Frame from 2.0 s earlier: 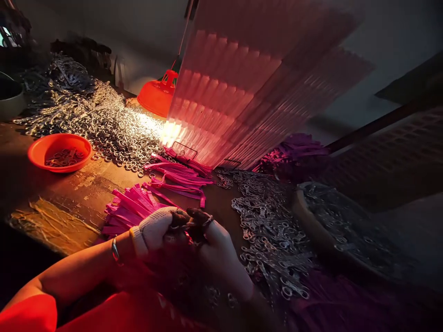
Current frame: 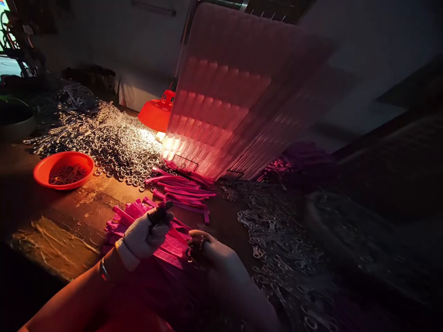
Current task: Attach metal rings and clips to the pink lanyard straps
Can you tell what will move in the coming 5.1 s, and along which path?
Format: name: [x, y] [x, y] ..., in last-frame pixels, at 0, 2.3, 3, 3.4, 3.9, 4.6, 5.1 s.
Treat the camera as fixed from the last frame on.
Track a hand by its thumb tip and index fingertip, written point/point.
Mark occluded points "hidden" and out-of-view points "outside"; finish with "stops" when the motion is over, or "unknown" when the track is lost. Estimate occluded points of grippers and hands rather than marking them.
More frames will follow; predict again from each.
small dark metal hand tool: [198, 247] hidden [198, 242] [202, 241] [204, 246] [220, 253] [212, 249]
silver metal swivel clip: hidden hidden [189, 255] [188, 253] [189, 251] [198, 260] [192, 259]
left hand: [165, 211]/[172, 210] [190, 230]/[195, 224] [193, 260]/[188, 221] [190, 248]/[192, 245] [190, 242]/[194, 250] unknown

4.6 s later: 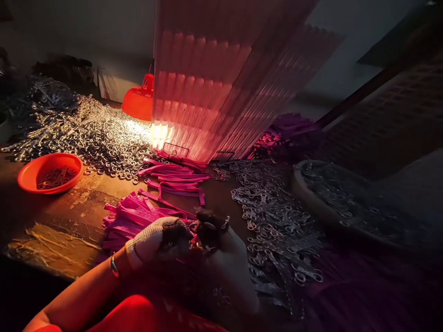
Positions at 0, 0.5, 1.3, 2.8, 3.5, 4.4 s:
small dark metal hand tool: [213, 231] [206, 229] [203, 224] [210, 219] [190, 226] [199, 222]
silver metal swivel clip: [193, 241] [188, 241] [196, 237] [203, 221] [184, 237] [189, 237]
right hand: [199, 229]/[195, 216] [192, 238]/[185, 219] [197, 235]/[187, 215] [216, 230]/[207, 223] [198, 235]/[189, 229] [199, 232]/[200, 229]

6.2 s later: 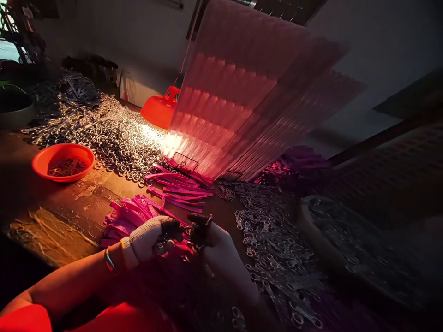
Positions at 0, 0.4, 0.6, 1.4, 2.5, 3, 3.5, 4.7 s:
small dark metal hand tool: [201, 231] [199, 231] [206, 230] [222, 229] [200, 229] hidden hidden [202, 225]
pink lanyard strap: hidden hidden hidden [192, 215] [182, 226] [188, 217] hidden hidden
left hand: [183, 227]/[183, 234] [194, 223]/[187, 230] [210, 215]/[197, 219] [205, 212]/[201, 216] [196, 229]/[191, 235] unknown
right hand: [197, 242]/[186, 219] [200, 238]/[195, 239] [206, 234]/[203, 236] [222, 234]/[211, 224] [203, 241]/[199, 236] [248, 212]/[243, 212] [248, 210]/[243, 213] [202, 239]/[190, 210]

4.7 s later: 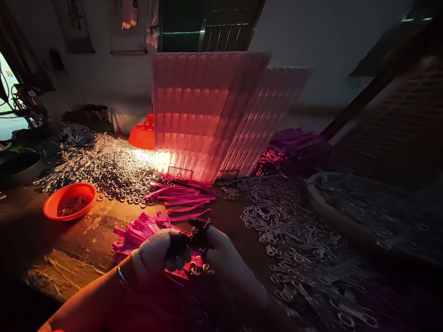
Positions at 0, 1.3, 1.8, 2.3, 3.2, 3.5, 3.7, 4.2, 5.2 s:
small dark metal hand tool: [201, 235] [191, 239] [235, 233] [229, 238] [194, 249] [190, 249] [186, 250] [192, 248] [206, 242]
pink lanyard strap: [190, 217] [190, 217] [194, 219] [199, 221] [183, 244] [179, 255] [178, 254] [198, 227] hidden
right hand: [204, 250]/[187, 222] [200, 249]/[189, 241] [229, 230]/[222, 224] [228, 239]/[217, 232] [202, 259]/[194, 252] [196, 257]/[192, 252] [193, 259]/[191, 257] [250, 223]/[247, 225] [196, 250]/[188, 226]

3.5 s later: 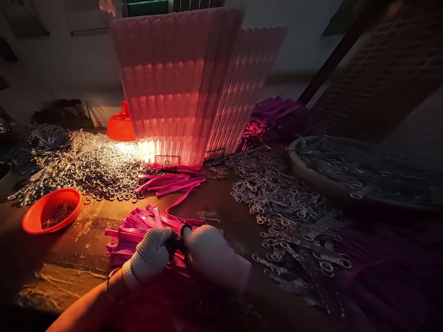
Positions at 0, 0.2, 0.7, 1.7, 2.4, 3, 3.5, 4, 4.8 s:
small dark metal hand tool: [184, 237] [180, 239] [185, 236] [197, 229] [196, 233] [224, 215] [211, 218] [197, 236] [192, 240]
pink lanyard strap: [173, 246] [172, 245] [189, 214] hidden hidden hidden hidden hidden hidden
pink lanyard strap: [178, 203] [178, 203] [178, 203] [178, 203] [178, 203] [180, 202] [180, 205] [183, 229] [179, 227]
silver metal swivel clip: hidden hidden hidden [192, 257] [191, 257] [200, 241] [207, 230] [191, 256] [190, 256]
left hand: [176, 241]/[176, 251] [173, 239]/[174, 249] [166, 206]/[173, 208] [186, 233]/[181, 248] [181, 237]/[182, 241] [173, 211]/[181, 211] [180, 209]/[181, 213] [190, 237]/[186, 246] [180, 234]/[179, 240]
right hand: [191, 244]/[187, 240] [188, 247]/[186, 244] [238, 200]/[236, 201] [188, 239]/[178, 217] [196, 242]/[183, 227] [217, 212]/[209, 210] [210, 221]/[198, 213] [207, 238]/[201, 242] [200, 242]/[201, 241]

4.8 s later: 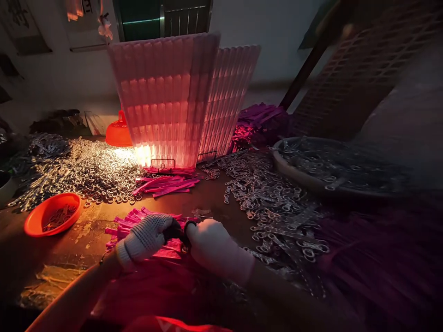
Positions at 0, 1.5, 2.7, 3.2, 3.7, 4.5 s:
small dark metal hand tool: [187, 233] [187, 231] [220, 213] [213, 215] [218, 216] [189, 226]
pink lanyard strap: hidden hidden [190, 181] [192, 185] [194, 190] [180, 228]
left hand: [175, 226]/[175, 233] [184, 233]/[179, 243] [192, 185]/[189, 181] unknown
right hand: [194, 234]/[195, 234] [190, 240]/[179, 233] [221, 215]/[214, 214] [218, 221]/[214, 221] [221, 222]/[213, 220] [200, 232]/[194, 233]

